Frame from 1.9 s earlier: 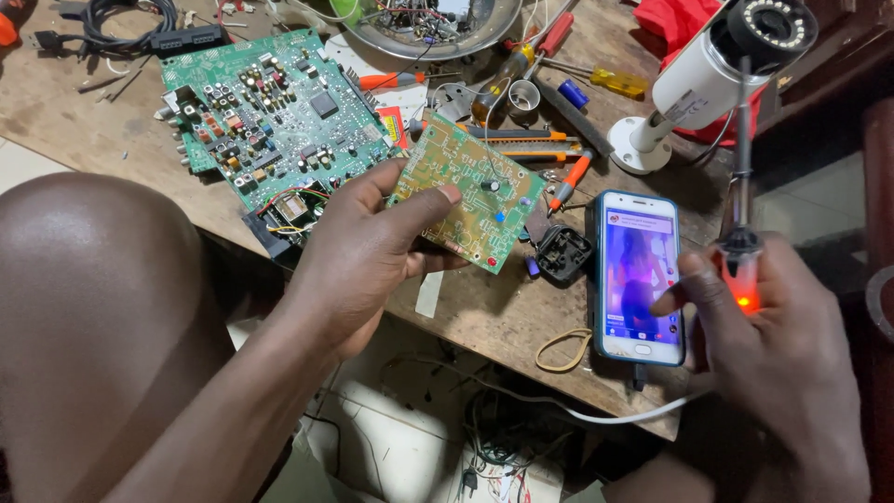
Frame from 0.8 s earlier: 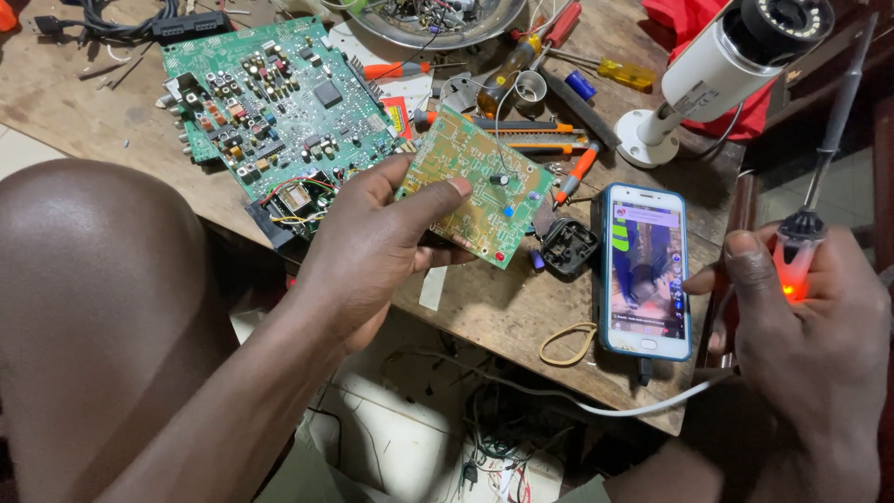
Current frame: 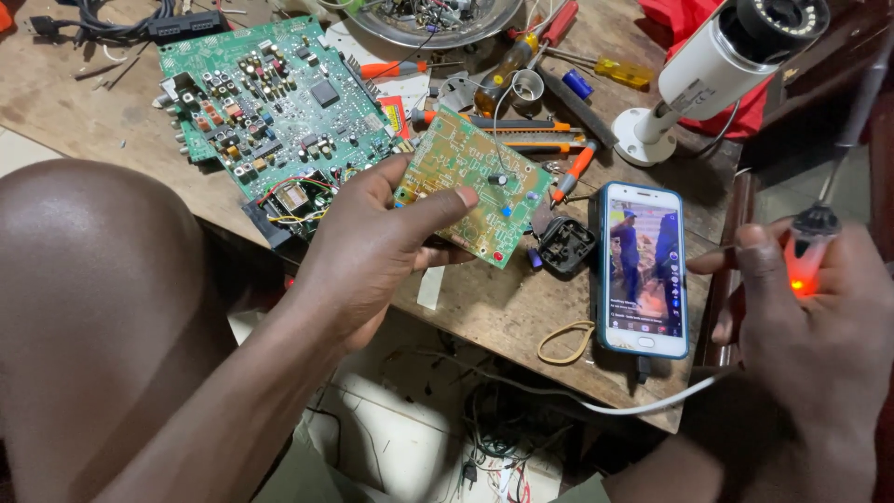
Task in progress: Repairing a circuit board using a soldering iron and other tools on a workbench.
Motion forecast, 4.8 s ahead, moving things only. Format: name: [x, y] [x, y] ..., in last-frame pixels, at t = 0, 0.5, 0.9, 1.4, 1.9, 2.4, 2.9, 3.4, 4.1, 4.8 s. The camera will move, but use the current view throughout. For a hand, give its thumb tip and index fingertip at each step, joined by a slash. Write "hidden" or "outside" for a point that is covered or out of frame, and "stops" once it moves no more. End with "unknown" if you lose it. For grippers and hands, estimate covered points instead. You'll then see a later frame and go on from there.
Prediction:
small green and tan circuit board with wires: [474, 186] [466, 180] stops
soldering iron with glowing red handle: [819, 212] [857, 221] [755, 221] [575, 249] [798, 231] [754, 233] [750, 231] [749, 231] [765, 228] [725, 240]
left hand: [462, 203]/[462, 171] [458, 207]/[456, 167] [455, 203]/[460, 179] [454, 186]/[456, 170] [452, 187]/[457, 171] [459, 190]/[463, 166] stops
right hand: [753, 238]/[771, 246] [788, 237]/[806, 248] [696, 254]/[683, 259] [520, 295]/[529, 295] [715, 282]/[761, 286] [669, 289]/[711, 290] [665, 286]/[715, 290] [666, 283]/[717, 286] [687, 271]/[729, 280] [682, 280]/[673, 304]

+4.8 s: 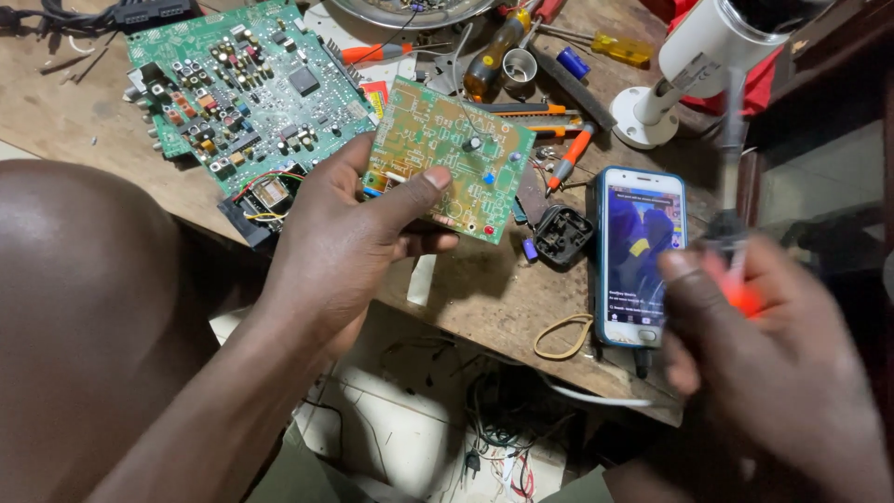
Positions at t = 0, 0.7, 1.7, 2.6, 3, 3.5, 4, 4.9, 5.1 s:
small green and tan circuit board with wires: [451, 159] [432, 147] [419, 127] [442, 125] [442, 126] [454, 122] stops
soldering iron with glowing red handle: [726, 224] [564, 250] [560, 291] [553, 297] [551, 297] [560, 293] stops
left hand: [439, 181]/[448, 155] [429, 177]/[424, 142] [413, 176]/[410, 118] [430, 194]/[435, 124] [430, 192]/[439, 132] [439, 203]/[438, 142] [442, 198]/[437, 132] [433, 200]/[439, 139] [435, 199]/[437, 142]
right hand: [681, 267]/[671, 292] [543, 303]/[566, 313] [555, 340]/[599, 374] [553, 351]/[592, 368] [553, 351]/[591, 368] [559, 342]/[592, 360] [558, 340]/[595, 371] stops

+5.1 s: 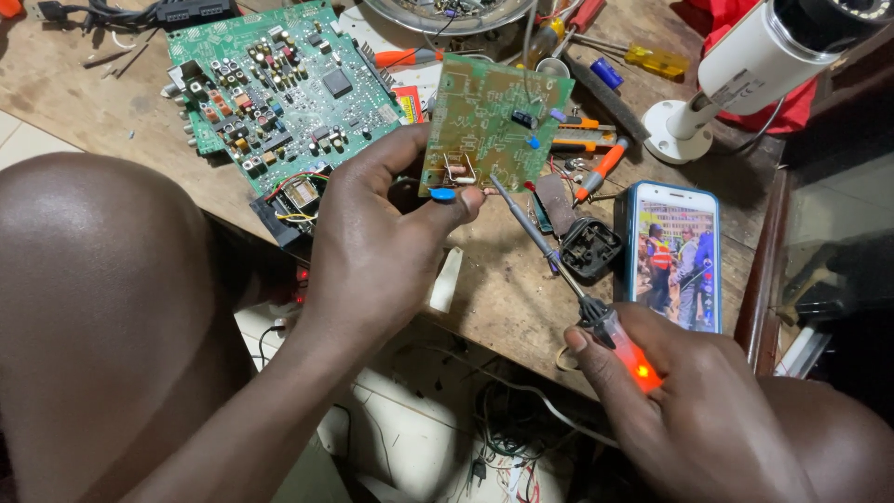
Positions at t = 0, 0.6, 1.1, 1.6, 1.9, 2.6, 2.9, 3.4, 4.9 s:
small green and tan circuit board with wires: [493, 126] [501, 128] [505, 130] [505, 139] [507, 138] [498, 128] [498, 129] [504, 131] [507, 121]
soldering iron with glowing red handle: [585, 300] [586, 302] [586, 304] [580, 308] [581, 311] [609, 304] [607, 307] [606, 305] [595, 303]
left hand: [468, 202]/[473, 145] [472, 207]/[483, 158] [476, 208]/[486, 149] [468, 215]/[474, 153] [474, 214]/[477, 153] [475, 207]/[483, 160] [475, 206]/[483, 156] [474, 213]/[483, 152] [477, 206]/[488, 146]
right hand: [585, 352]/[621, 383] [583, 353]/[615, 378] [583, 353]/[614, 375] [581, 362]/[612, 381] [578, 363]/[613, 391] [603, 355]/[622, 360] [604, 361]/[634, 338] [606, 361]/[633, 363] [592, 352]/[604, 363]

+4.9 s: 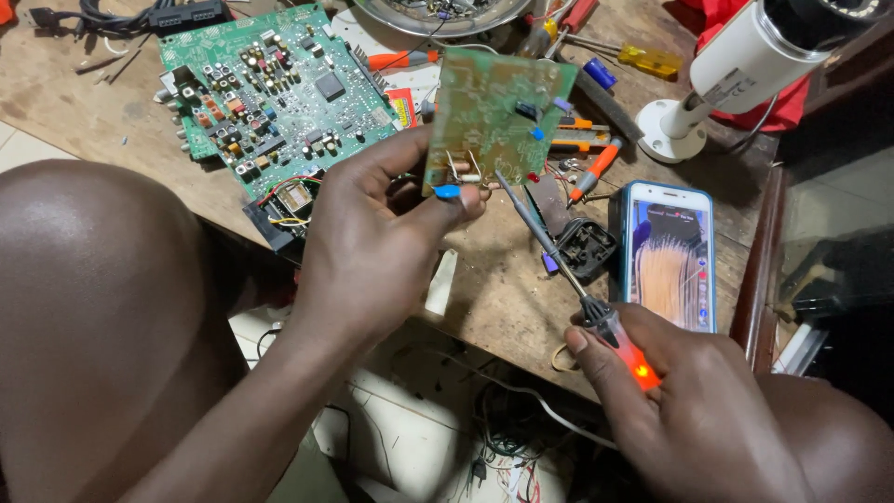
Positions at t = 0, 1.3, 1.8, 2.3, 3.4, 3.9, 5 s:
small green and tan circuit board with wires: [496, 122] [598, 228] [564, 185] [515, 136] [486, 161] [487, 170] [478, 164]
soldering iron with glowing red handle: [588, 302] [783, 236] [778, 236] [605, 277] [571, 290] stops
left hand: [468, 206]/[478, 147] [548, 271]/[579, 224] [502, 191]/[510, 176] [444, 173]/[461, 151] [444, 148]/[443, 113] [432, 142]/[436, 112] [442, 175]/[432, 118]
right hand: [586, 350]/[599, 361] [677, 276]/[708, 272] [683, 261]/[690, 295] [581, 327]/[558, 299] [559, 342]/[572, 390] [558, 337]/[572, 375] [565, 334]/[558, 357]

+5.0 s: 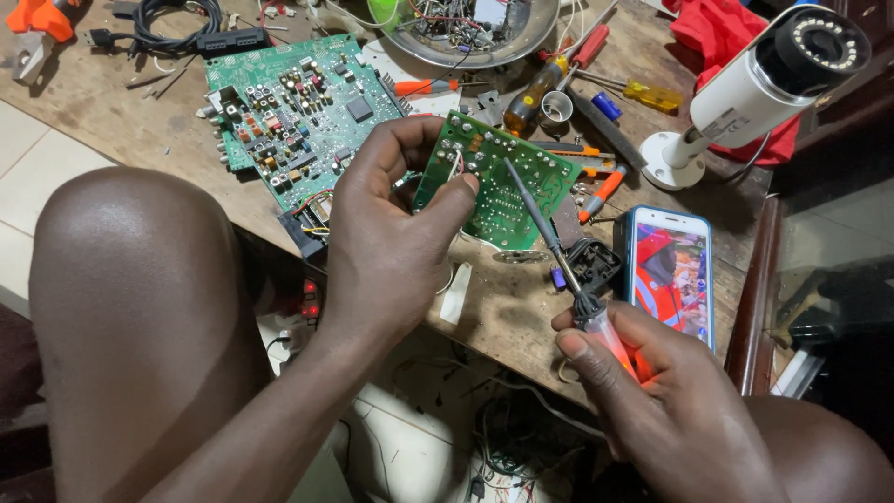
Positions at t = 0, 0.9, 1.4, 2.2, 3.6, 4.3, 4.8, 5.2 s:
small green and tan circuit board with wires: [499, 182] [490, 184] [479, 184] [467, 189] [479, 185] [483, 184] [486, 186] [490, 188]
right hand: [573, 343]/[566, 366] [566, 346]/[569, 374] [560, 355]/[576, 362] [559, 360]/[574, 382] [559, 353]/[575, 395] [554, 351]/[569, 396] [562, 347]/[578, 370] [567, 349]/[584, 333]

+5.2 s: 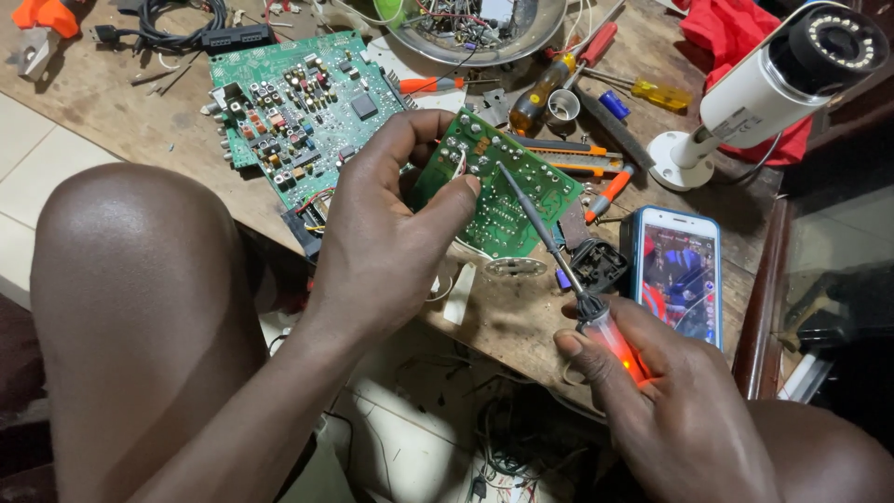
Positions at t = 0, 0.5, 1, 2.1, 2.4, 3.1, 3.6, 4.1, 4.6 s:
right hand: [574, 348]/[590, 333] [579, 350]/[586, 326] [571, 347]/[572, 348] [553, 346]/[556, 355] [552, 345]/[552, 359] stops

